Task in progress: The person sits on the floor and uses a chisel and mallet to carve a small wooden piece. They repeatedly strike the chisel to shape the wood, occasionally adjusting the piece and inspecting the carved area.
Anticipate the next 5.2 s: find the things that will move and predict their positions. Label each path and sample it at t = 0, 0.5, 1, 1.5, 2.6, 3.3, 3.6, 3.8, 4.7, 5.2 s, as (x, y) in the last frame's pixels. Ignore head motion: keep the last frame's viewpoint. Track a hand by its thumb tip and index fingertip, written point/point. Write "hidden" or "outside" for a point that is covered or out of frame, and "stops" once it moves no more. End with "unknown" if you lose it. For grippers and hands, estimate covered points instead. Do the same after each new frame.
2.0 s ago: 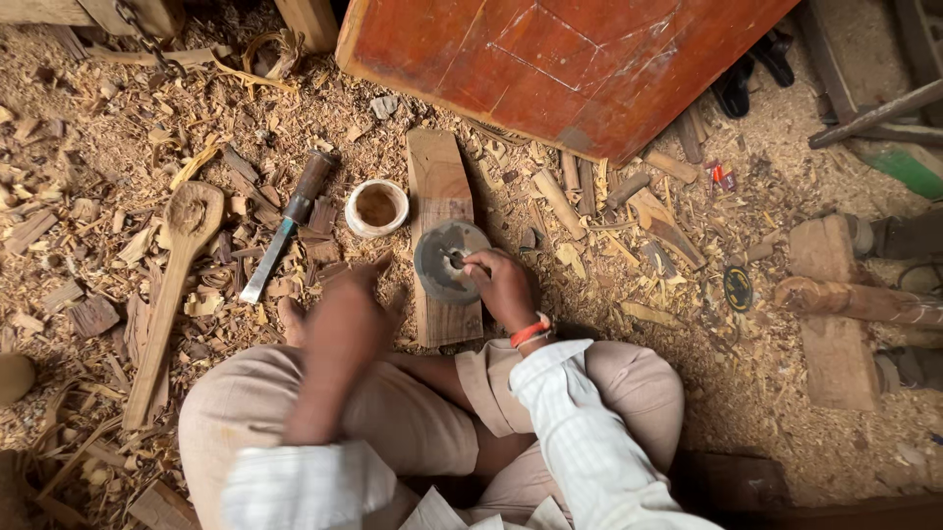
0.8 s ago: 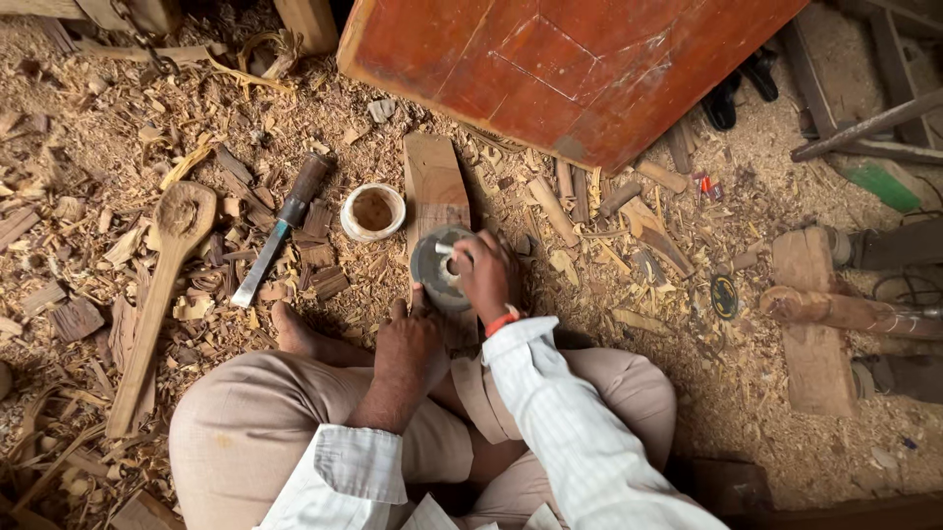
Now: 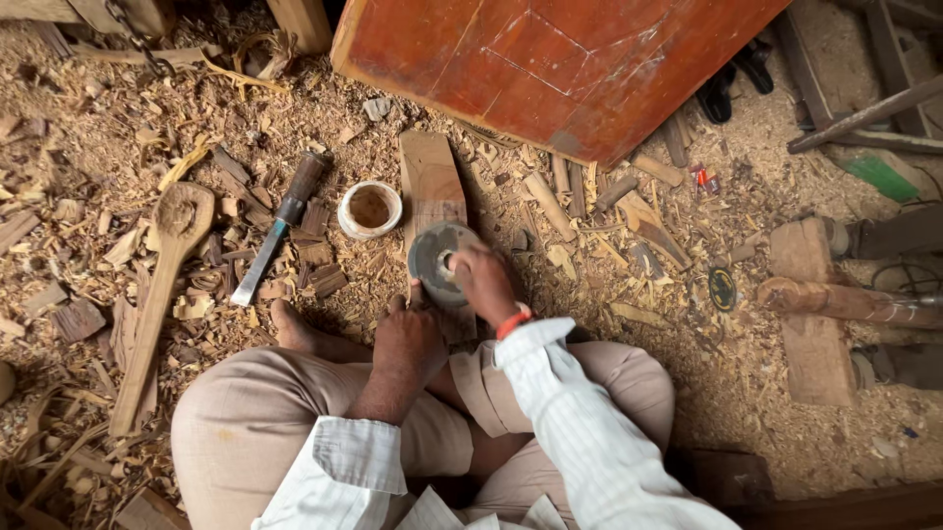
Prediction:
small thin metal chisel: (452, 261) (443, 250) (444, 244) (441, 254) (458, 271) (469, 283) (462, 283) (460, 289) (452, 291) (517, 244)
left hand: (434, 333)/(424, 335) (429, 333)/(424, 328) (430, 335)/(423, 328) (428, 335)/(422, 334) (456, 283)/(447, 262) (463, 296)/(469, 267) (445, 284)/(453, 263) (448, 288)/(452, 265) (435, 273)/(446, 266) (358, 252)/(348, 227)
right hand: (456, 265)/(454, 264) (451, 255)/(454, 255) (449, 245)/(453, 241) (447, 258)/(453, 257) (472, 275)/(462, 278) (475, 295)/(476, 284) (472, 298)/(475, 287) (466, 304)/(467, 293) (467, 302)/(465, 294) (509, 253)/(500, 244)

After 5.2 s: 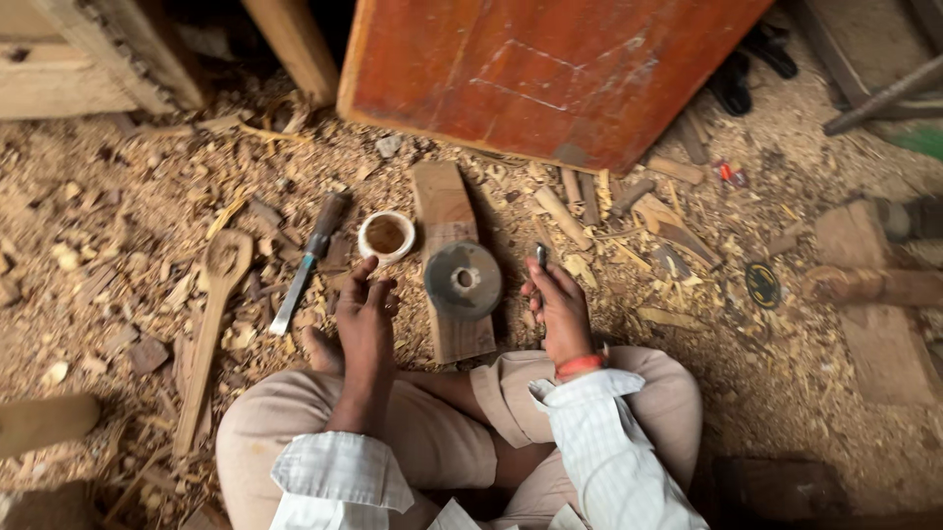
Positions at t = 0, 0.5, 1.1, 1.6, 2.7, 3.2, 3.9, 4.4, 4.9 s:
grey round sharpening disc: (463, 280) (467, 277) (457, 276) (390, 311) outside outside outside hidden hidden
small thin metal chisel: (541, 265) (509, 278) (509, 270) hidden hidden hidden hidden (492, 271) hidden
left hand: (388, 282)/(379, 260) (441, 307)/(418, 285) (441, 290)/(442, 285) (394, 306)/(377, 315) outside outside outside outside (278, 497)/(265, 512)
right hand: (532, 274)/(524, 266) (497, 284)/(499, 289) (498, 283)/(497, 282) (507, 252)/(497, 248) unknown

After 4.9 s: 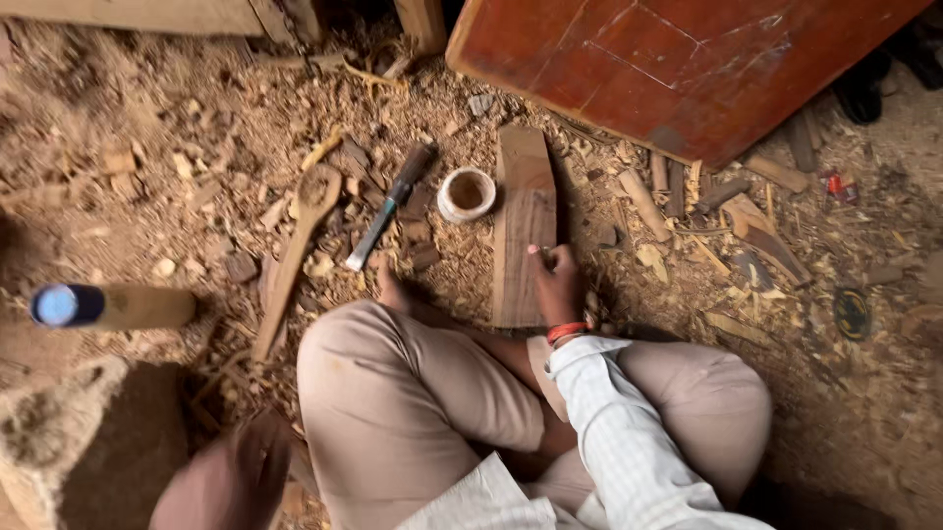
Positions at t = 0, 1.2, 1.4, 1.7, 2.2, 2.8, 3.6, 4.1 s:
small thin metal chisel: hidden (617, 238) (636, 248) hidden hidden hidden hidden (668, 326)
carved wooden spoon: (298, 250) (462, 134) (280, 215) (36, 507) (445, 291) (492, 197) (515, 273) (552, 272)
flat wooden plank block: (525, 227) (525, 227) (525, 227) (525, 227) (525, 227) (540, 215) (549, 210) (599, 241)
left hand: (334, 408)/(319, 418) (491, 190)/(479, 183) (374, 248)/(353, 238) (73, 512)/(47, 478) (424, 330)/(412, 321) (473, 233)/(470, 202) (500, 303)/(497, 298) (533, 295)/(519, 266)
right hand: (533, 248)/(550, 261) (610, 234)/(600, 233) (631, 244)/(613, 237) (685, 287)/(653, 298) (755, 279)/(720, 267) (501, 298)/(570, 252) (563, 315)/(595, 250) (665, 301)/(653, 291)

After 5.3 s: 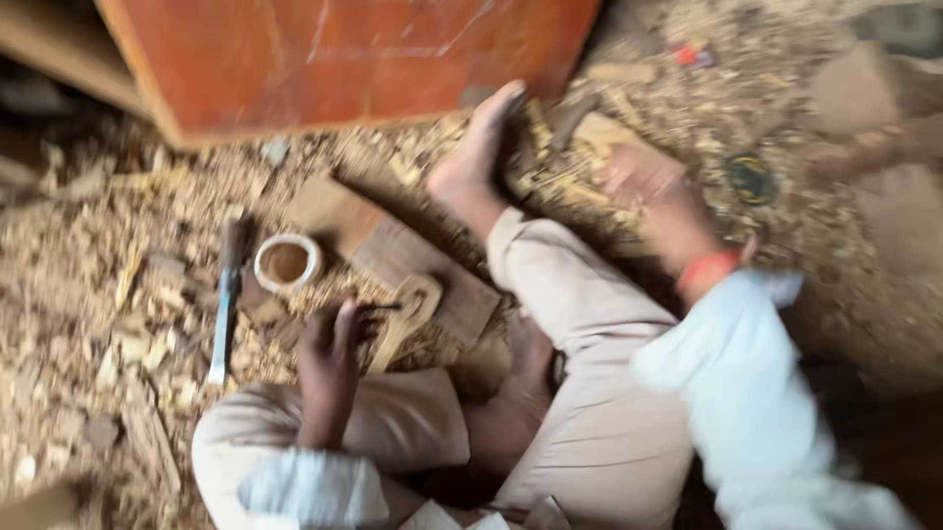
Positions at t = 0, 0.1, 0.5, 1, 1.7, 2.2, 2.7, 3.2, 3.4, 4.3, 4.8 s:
small thin metal chisel: (374, 308) (391, 313) (422, 273) (409, 257) (447, 265) (408, 278) (416, 327) (452, 253) (458, 271) (458, 286) (459, 292)
carved wooden spoon: (399, 327) (399, 327) (399, 327) (399, 327) (399, 327) (399, 327) (430, 344) (420, 351) stops
rough two-tone wooden mallet: (619, 144) (619, 144) (622, 163) (625, 167) (489, 267) (491, 259) (505, 268) (505, 259) (502, 261) (470, 273) (446, 289)
left hand: (351, 309)/(356, 303) (369, 300)/(365, 284) (429, 288)/(428, 272) (432, 271)/(433, 257) (451, 282)/(449, 266) (427, 297)/(401, 301) (432, 343)/(415, 358) (450, 272)/(457, 269) (456, 286)/(460, 281) (449, 311)/(456, 287) (457, 310)/(457, 286)
right hand: (616, 190)/(606, 180) (635, 155)/(644, 138) (637, 186)/(669, 163) (639, 203)/(631, 205) (526, 322)/(550, 254) (524, 315)/(548, 246) (523, 323)/(549, 250) (532, 312)/(562, 243) (531, 314)/(560, 245) (514, 330)/(544, 262) (500, 335)/(520, 268)

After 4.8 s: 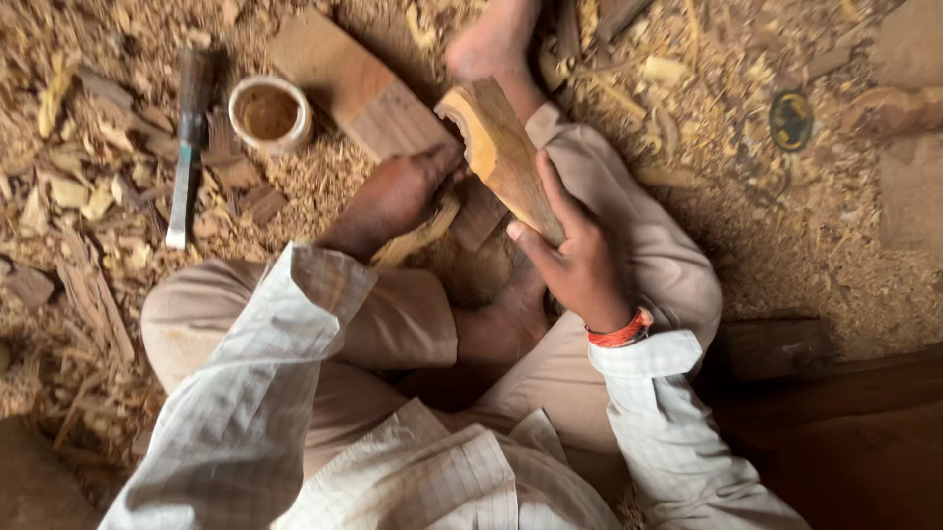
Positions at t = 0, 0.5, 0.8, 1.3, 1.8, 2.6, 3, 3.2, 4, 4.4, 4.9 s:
small thin metal chisel: (460, 171) (475, 168) (470, 169) (463, 153) (468, 158) (474, 165) (477, 169) (464, 185) (466, 159) (473, 155) (482, 151)
rough two-tone wooden mallet: (501, 159) (545, 142) (527, 154) (569, 126) (496, 157) (537, 140) (567, 130) (505, 167) (574, 136) (506, 162) (549, 137)
right hand: (519, 230)/(561, 154) (532, 222)/(586, 143) (531, 223)/(579, 145) (558, 216)/(618, 139) (515, 233)/(560, 150) (526, 219)/(582, 142) (530, 223)/(586, 157) (517, 231)/(563, 154) (561, 218)/(617, 146) (521, 235)/(567, 152) (544, 220)/(598, 140)

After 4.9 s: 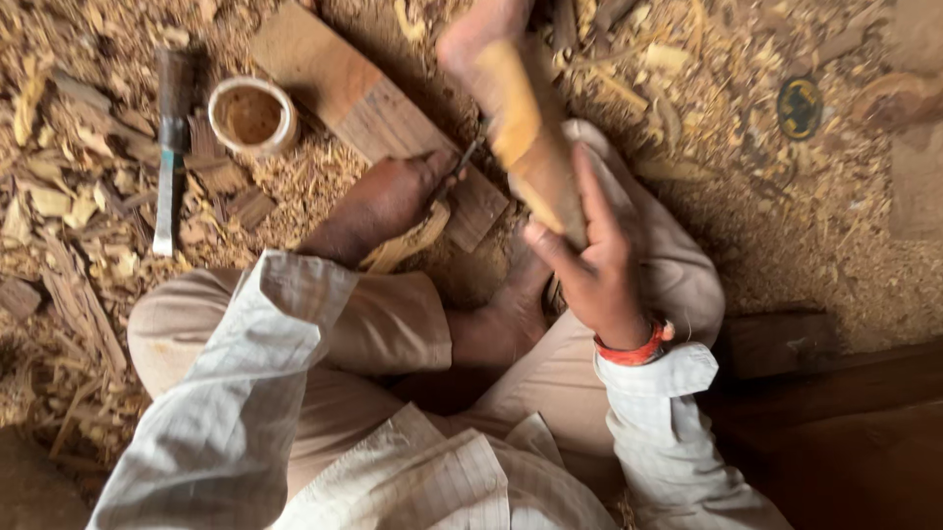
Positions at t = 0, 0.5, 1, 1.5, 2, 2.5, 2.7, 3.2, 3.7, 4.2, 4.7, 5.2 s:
small thin metal chisel: (467, 155) (465, 172) (451, 200) (426, 171) (438, 165) (446, 174) (449, 178) (399, 189) (353, 199) (346, 212) (210, 302) outside
carved wooden spoon: (410, 243) (410, 243) (410, 243) (410, 243) (410, 243) (410, 243) (410, 243) (410, 243) (410, 243) (349, 287) hidden hidden
flat wooden plank block: (379, 121) (379, 121) (379, 121) (379, 121) (379, 121) (379, 121) (379, 121) (379, 121) (379, 121) (379, 121) (346, 202) (222, 277)
rough two-tone wooden mallet: (530, 143) (530, 142) (492, 177) (548, 141) (535, 141) (465, 174) (520, 147) (477, 169) (483, 154) (444, 133) hidden hidden
left hand: (437, 200)/(446, 167) (440, 203)/(450, 172) (435, 211)/(445, 191) (427, 185)/(418, 165) (422, 195)/(429, 174) (424, 204)/(433, 180) (427, 203)/(436, 186) (431, 210)/(438, 190) (368, 215)/(355, 212) (369, 224)/(354, 214) (41, 372)/(7, 341) outside
right hand: (529, 227)/(580, 145) (518, 236)/(572, 153) (510, 242)/(552, 163) (539, 221)/(580, 149) (518, 235)/(575, 150) (497, 243)/(537, 165) (513, 239)/(562, 167) (504, 244)/(550, 172) (490, 205)/(521, 141) (422, 206)/(410, 137) (378, 196)/(410, 95) (377, 228)/(378, 143)

